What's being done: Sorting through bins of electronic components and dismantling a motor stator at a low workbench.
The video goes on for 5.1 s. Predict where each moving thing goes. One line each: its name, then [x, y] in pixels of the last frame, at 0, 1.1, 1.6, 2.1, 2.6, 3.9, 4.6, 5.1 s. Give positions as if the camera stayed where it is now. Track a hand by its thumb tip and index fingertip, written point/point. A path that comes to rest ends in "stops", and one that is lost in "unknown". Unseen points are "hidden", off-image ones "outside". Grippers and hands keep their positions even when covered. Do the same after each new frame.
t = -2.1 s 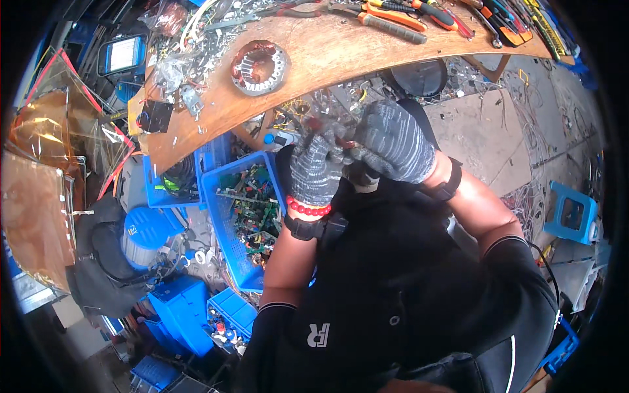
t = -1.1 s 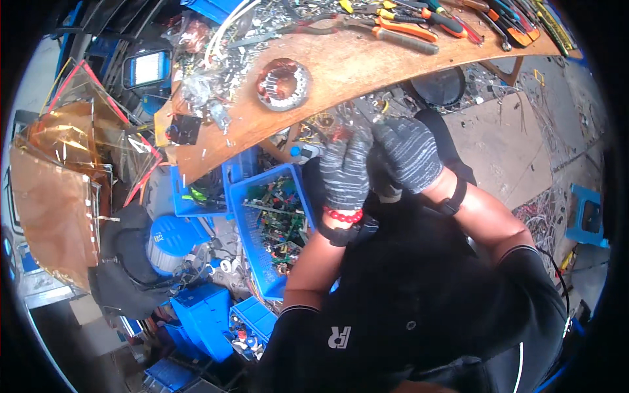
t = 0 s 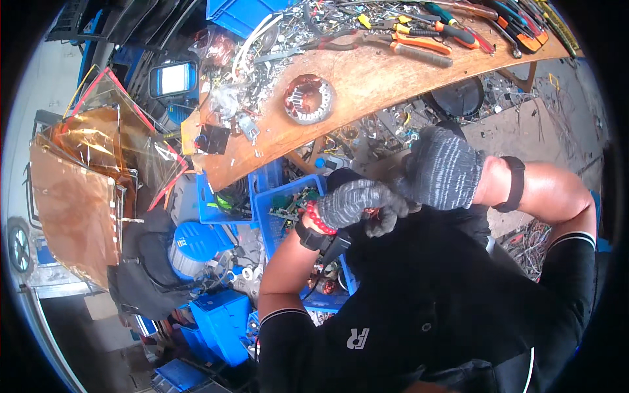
thin copper wire strand: [374, 211] hidden [403, 180] [407, 179] hidden [405, 193] hidden hidden
left hand: [382, 189]/[396, 209] [375, 169]/[382, 152] [390, 199]/[400, 200] [391, 181]/[393, 169] [371, 176]/[379, 176] [380, 206]/[391, 222] [326, 175]/[317, 177] [258, 123]/[248, 128]
right hand: [416, 187]/[409, 178] [431, 114]/[428, 87] [421, 171]/[411, 162] [419, 179]/[419, 197] [434, 159]/[437, 121] [418, 176]/[411, 163] [404, 145]/[389, 113] [366, 77]/[366, 57]

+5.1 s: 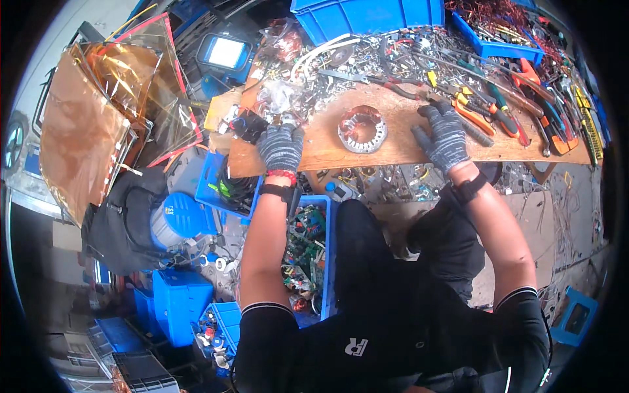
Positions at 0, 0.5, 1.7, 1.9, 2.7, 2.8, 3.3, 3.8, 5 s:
copper wire bundle: hidden hidden hidden hidden [352, 135] [365, 167] [379, 194] [382, 216] [383, 219]
left hand: [300, 130]/[287, 130] [280, 122]/[267, 115] [258, 24]/[250, 27] [239, 23]/[235, 28] [336, 155]/[351, 140] [353, 180]/[366, 165] [369, 195]/[369, 183] [384, 217]/[385, 199] [382, 209]/[383, 199]
right hand: [417, 129]/[423, 112] [419, 133]/[424, 120] [415, 145]/[420, 133] [415, 146]/[420, 134] [365, 163]/[372, 128] [363, 171]/[364, 148] [380, 185]/[377, 185] [388, 213]/[376, 206] [388, 214]/[393, 189]

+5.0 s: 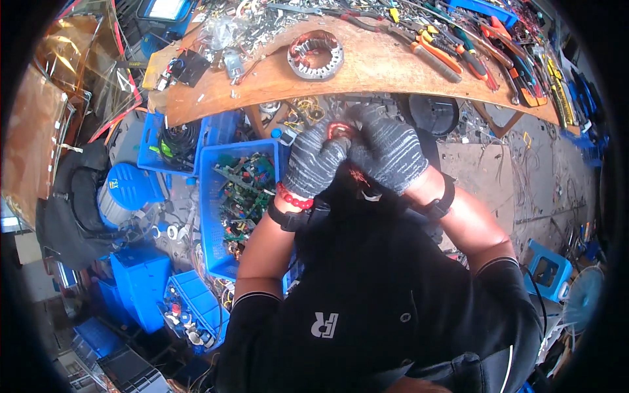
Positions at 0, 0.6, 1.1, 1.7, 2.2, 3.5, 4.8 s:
copper wire bundle: [346, 147] [351, 126] [328, 86] [265, 51] [269, 52] [264, 60] [264, 60]
left hand: [341, 140]/[342, 129] [350, 146]/[357, 140] [323, 131]/[333, 117] [256, 69]/[241, 53] [260, 74]/[248, 66] outside outside
right hand: [350, 144]/[353, 117] [371, 138]/[357, 112] [399, 78]/[389, 47] [427, 97]/[423, 85] [409, 76]/[409, 69] [385, 84]/[392, 73] [384, 86]/[391, 75]

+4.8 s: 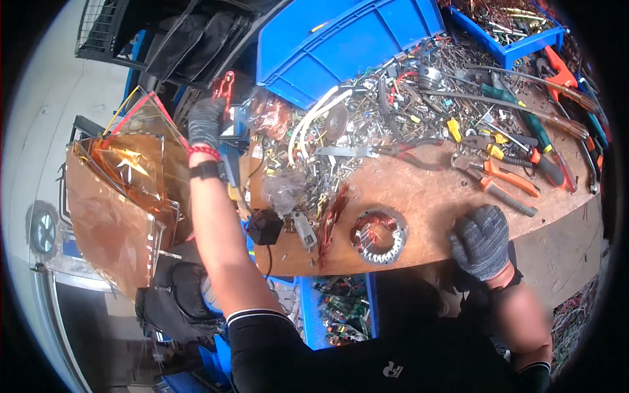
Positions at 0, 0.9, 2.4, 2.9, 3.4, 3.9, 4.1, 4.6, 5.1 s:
copper wire bundle: [224, 93] [392, 193] [373, 226] [371, 228] [417, 266] [374, 229] [303, 194] [322, 200] [314, 226]
left hand: [225, 101]/[225, 102] [396, 219]/[384, 196] [357, 261]/[344, 238] [356, 246]/[360, 224] [370, 284]/[375, 282] [350, 267]/[342, 253] [304, 226]/[296, 216] [301, 209]/[301, 206] [303, 216]/[301, 208]
right hand: [454, 237]/[459, 225] [403, 216]/[398, 200] [381, 222]/[389, 207] [401, 254]/[378, 200] [437, 271]/[391, 248] [344, 267]/[355, 266] [353, 263]/[356, 249] [403, 273]/[402, 263] [336, 234]/[323, 217]

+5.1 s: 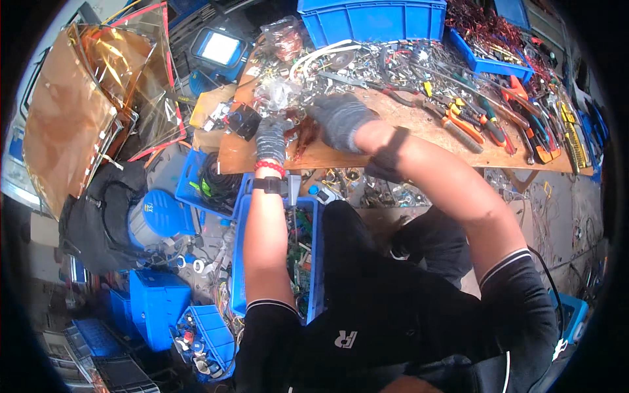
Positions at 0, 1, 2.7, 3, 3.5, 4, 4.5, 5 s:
copper wire bundle: [299, 126] [310, 121] [292, 104] [299, 112] stops
left hand: [287, 121]/[286, 115] [308, 124]/[303, 107] [285, 128]/[271, 112] [302, 143]/[282, 121] [268, 71]/[261, 62] [272, 35]/[265, 32] [273, 43]/[267, 33] [244, 7]/[236, 3]
right hand: [324, 128]/[315, 114] [306, 106]/[306, 108] [415, 128]/[419, 118] [415, 130]/[420, 120] [416, 136]/[420, 125] [414, 141]/[419, 131] stops

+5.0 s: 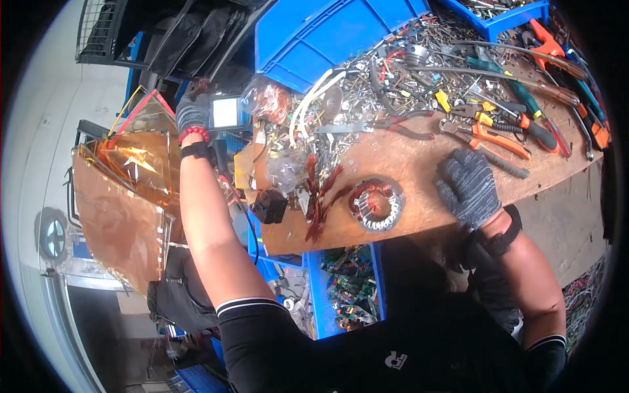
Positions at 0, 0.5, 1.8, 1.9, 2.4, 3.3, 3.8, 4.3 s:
copper wire bunch: [200, 90] [261, 175] [260, 181] [266, 183] [324, 179] [296, 197] [288, 197] [295, 197]
left hand: [206, 93]/[198, 91] [266, 190]/[262, 188] [282, 196]/[263, 188] [287, 200]/[265, 191] [328, 201]/[306, 184] [307, 214]/[285, 200] [296, 210]/[280, 203] [298, 213]/[279, 202]
right hand: [440, 184]/[443, 170] [439, 171]/[443, 158] [441, 167]/[443, 156] stops

